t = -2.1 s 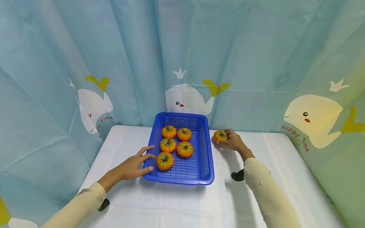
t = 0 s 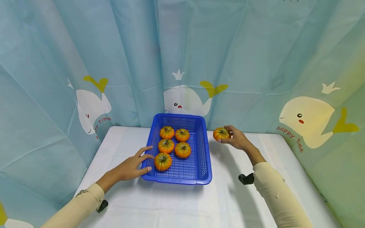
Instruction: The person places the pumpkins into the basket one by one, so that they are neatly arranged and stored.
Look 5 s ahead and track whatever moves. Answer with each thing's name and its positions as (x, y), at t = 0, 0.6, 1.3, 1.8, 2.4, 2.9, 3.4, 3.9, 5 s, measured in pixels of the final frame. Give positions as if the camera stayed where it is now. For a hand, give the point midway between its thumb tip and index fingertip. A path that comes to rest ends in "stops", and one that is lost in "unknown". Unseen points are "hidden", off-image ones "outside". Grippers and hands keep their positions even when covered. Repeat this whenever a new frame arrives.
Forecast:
small orange pumpkin: (221, 134) (221, 133) (218, 132) (213, 131) (203, 129) (196, 130) (192, 131) (188, 131) (184, 135)
right hand: (229, 134) (229, 133) (225, 131) (219, 131) (210, 128) (203, 129) (199, 130) (195, 130) (191, 135)

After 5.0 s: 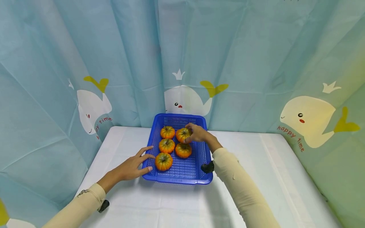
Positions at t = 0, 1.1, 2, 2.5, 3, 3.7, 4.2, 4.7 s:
small orange pumpkin: (184, 135) (184, 138) (184, 144) (184, 146) stops
small orange pumpkin: (183, 150) (183, 153) (182, 160) stops
right hand: (191, 135) (191, 138) (191, 142) (190, 144) (191, 145) (192, 146) (191, 144) (195, 136)

